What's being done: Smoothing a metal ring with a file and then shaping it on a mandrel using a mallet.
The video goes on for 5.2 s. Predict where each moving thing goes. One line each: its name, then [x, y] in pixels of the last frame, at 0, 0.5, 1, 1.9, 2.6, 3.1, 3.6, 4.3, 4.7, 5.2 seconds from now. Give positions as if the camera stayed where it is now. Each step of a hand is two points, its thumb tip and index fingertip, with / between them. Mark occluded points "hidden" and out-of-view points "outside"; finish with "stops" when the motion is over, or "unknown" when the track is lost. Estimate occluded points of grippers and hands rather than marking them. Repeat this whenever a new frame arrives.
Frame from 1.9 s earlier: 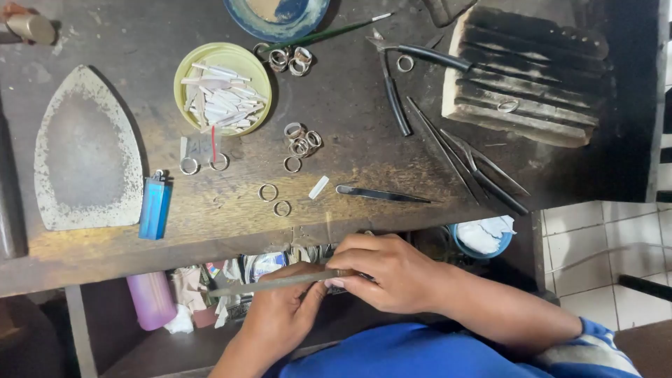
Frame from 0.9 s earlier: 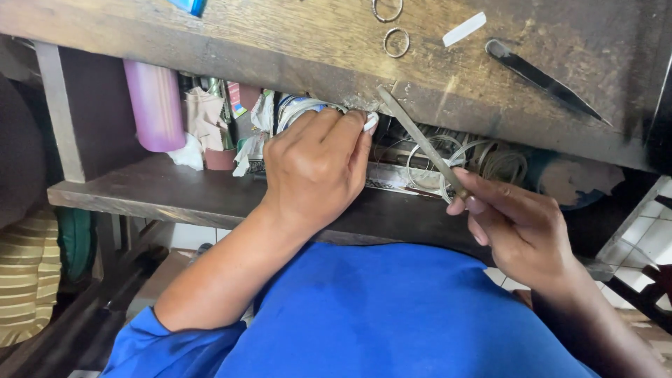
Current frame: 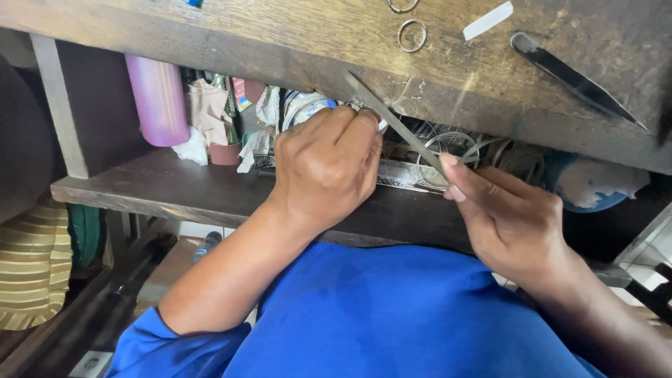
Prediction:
metal file with wooden handle: [412, 141] [415, 136] [409, 138] [402, 133] [389, 108] [408, 136] [401, 125] [409, 127] [400, 121] [405, 125]
left hand: [363, 119]/[360, 144] [363, 115]/[357, 153] [355, 115]/[360, 143] [371, 123]/[360, 156] [379, 122]/[363, 154] [383, 116]/[366, 150] [385, 116]/[362, 151] [371, 120]/[364, 151] [359, 116]/[361, 153] [364, 112]/[361, 151]
right hand: [459, 186]/[453, 164] [464, 187]/[456, 162] [467, 185]/[452, 165] [461, 184]/[444, 164] [439, 167]/[429, 139] [449, 189]/[444, 163] [444, 183]/[438, 155] [460, 183]/[451, 158] [468, 170]/[444, 143] [472, 170]/[450, 142]

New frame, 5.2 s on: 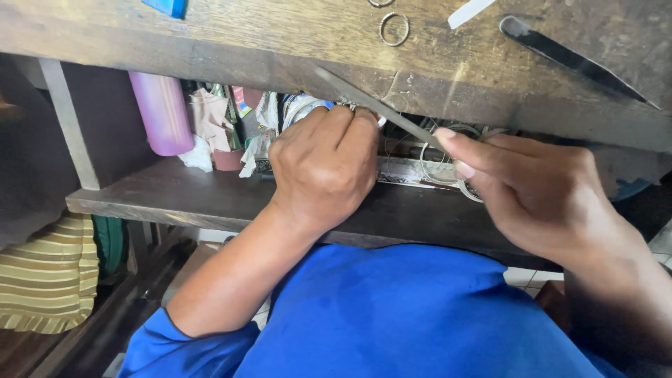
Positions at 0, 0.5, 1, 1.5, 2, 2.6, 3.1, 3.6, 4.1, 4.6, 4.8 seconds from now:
metal file with wooden handle: [399, 120] [408, 124] [426, 131] [443, 116] [401, 119] [429, 120] [426, 109] [405, 117] [410, 117] [402, 117] [429, 155]
wide silver ring: [381, 122] [383, 122] [383, 120] [381, 113] [377, 115] [379, 112] [376, 112] [373, 108] [373, 107] [376, 111] [379, 115]
left hand: [352, 109]/[352, 148] [341, 116]/[352, 151] [344, 114]/[353, 149] [367, 111]/[356, 143] [363, 116]/[353, 149] [363, 116]/[356, 143] [357, 116]/[352, 145] [372, 112]/[354, 142] [376, 109]/[351, 147] [360, 116]/[350, 148] [354, 115]/[353, 148]
right hand: [472, 162]/[446, 135] [501, 164]/[465, 137] [501, 179]/[481, 142] [507, 178]/[500, 148] [470, 166]/[449, 138] [479, 186]/[478, 149] [477, 174]/[472, 140] [457, 170]/[449, 146] [455, 172]/[452, 147] [459, 173]/[452, 143] [476, 208]/[467, 175]

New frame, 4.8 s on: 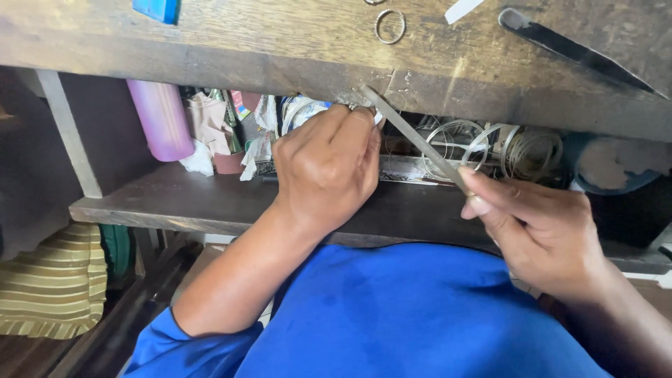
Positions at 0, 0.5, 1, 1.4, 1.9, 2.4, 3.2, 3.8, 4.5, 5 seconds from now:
metal file with wooden handle: [430, 154] [437, 150] [389, 74] [369, 88] [366, 96] [360, 92] [428, 138] [407, 131] [386, 114] [400, 105]
wide silver ring: [378, 117] [379, 116] [405, 154] [415, 170] [410, 164] [393, 165] [372, 111] [366, 110] [365, 110] [374, 109]
left hand: [353, 117]/[354, 150] [360, 111]/[355, 148] [402, 161]/[395, 139] [409, 182]/[416, 149] [405, 182]/[409, 148] [397, 175]/[405, 158] [372, 116]/[352, 148] [370, 108]/[351, 146] [369, 109]/[355, 142] [373, 112]/[352, 152]
right hand: [480, 206]/[469, 173] [486, 200]/[479, 165] [407, 169]/[433, 104] [432, 163]/[430, 120] [428, 160]/[432, 134] [418, 149]/[413, 127] [475, 189]/[461, 156] [459, 175]/[446, 152] [443, 164]/[429, 138] [458, 159]/[449, 135]

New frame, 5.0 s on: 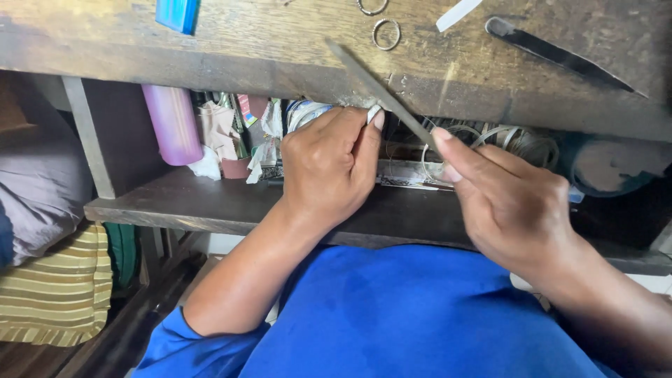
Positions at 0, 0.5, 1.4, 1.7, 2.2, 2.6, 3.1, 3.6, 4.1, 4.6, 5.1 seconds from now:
metal file with wooden handle: [399, 110] [400, 129] [391, 127] [384, 106] [402, 132] [416, 143] [422, 148] [423, 150] [437, 153] [435, 141] [422, 141]
right hand: [456, 161]/[446, 137] [457, 177]/[439, 148] [441, 173]/[430, 148] [439, 159]/[426, 130] [463, 172]/[444, 153] [463, 188]/[454, 164] [462, 195]/[456, 165] [465, 200]/[456, 169] [484, 203]/[472, 170] [486, 191]/[475, 159] [473, 187]/[463, 157]

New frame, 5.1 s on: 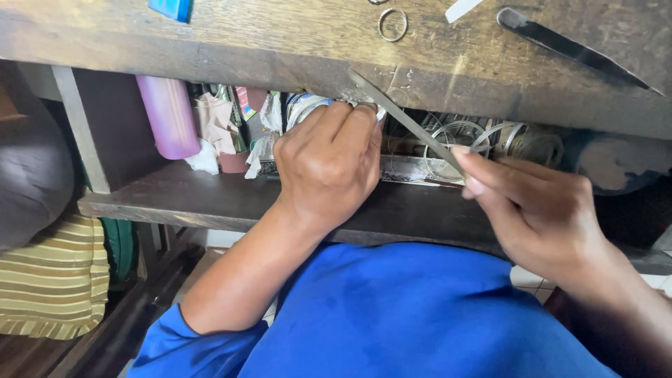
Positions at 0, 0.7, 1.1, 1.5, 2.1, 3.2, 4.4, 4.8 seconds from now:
metal file with wooden handle: [423, 135] [383, 79] [411, 89] [402, 90] [403, 86] [435, 144] [423, 122] [389, 117]
wide silver ring: [380, 112] [402, 163] [400, 169] [401, 168] [400, 158] [372, 111] [372, 106] [368, 110]
left hand: [361, 106]/[358, 143] [394, 166]/[409, 139] [394, 173]/[405, 150] [396, 172]/[400, 150] [394, 166]/[395, 138] [376, 114]/[363, 134] [378, 108]/[350, 145] [370, 110]/[352, 146]
right hand: [475, 182]/[466, 152] [416, 157]/[438, 117] [420, 157]/[441, 100] [406, 167]/[437, 111] [412, 160]/[435, 104] [480, 196]/[467, 160] [469, 175]/[461, 144] [447, 164]/[429, 132]

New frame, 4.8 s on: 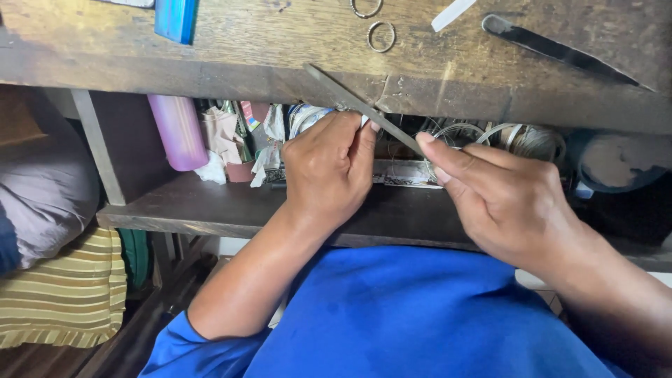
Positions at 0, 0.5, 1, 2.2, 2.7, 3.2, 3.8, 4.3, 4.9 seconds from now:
metal file with wooden handle: [386, 125] [394, 125] [398, 133] [401, 127] [394, 130] [469, 166] [478, 238] [382, 127] [433, 150]
wide silver ring: [364, 120] [369, 119] [366, 118] [372, 120] [380, 140] [439, 250] [432, 285] [408, 183] [371, 121]
left hand: [367, 120]/[351, 155] [365, 120]/[361, 138] [369, 120]/[351, 154] [366, 123]/[363, 140] [390, 144]/[395, 136] [433, 249]/[461, 248] [428, 273]/[443, 273] [409, 194]/[402, 189] [356, 124]/[347, 149]
right hand: [446, 168]/[426, 138] [467, 171]/[440, 141] [453, 179]/[436, 151] [468, 173]/[447, 143] [455, 186]/[445, 152] [460, 236]/[487, 169] [443, 280]/[504, 269] [436, 192]/[447, 162] [485, 198]/[470, 168]

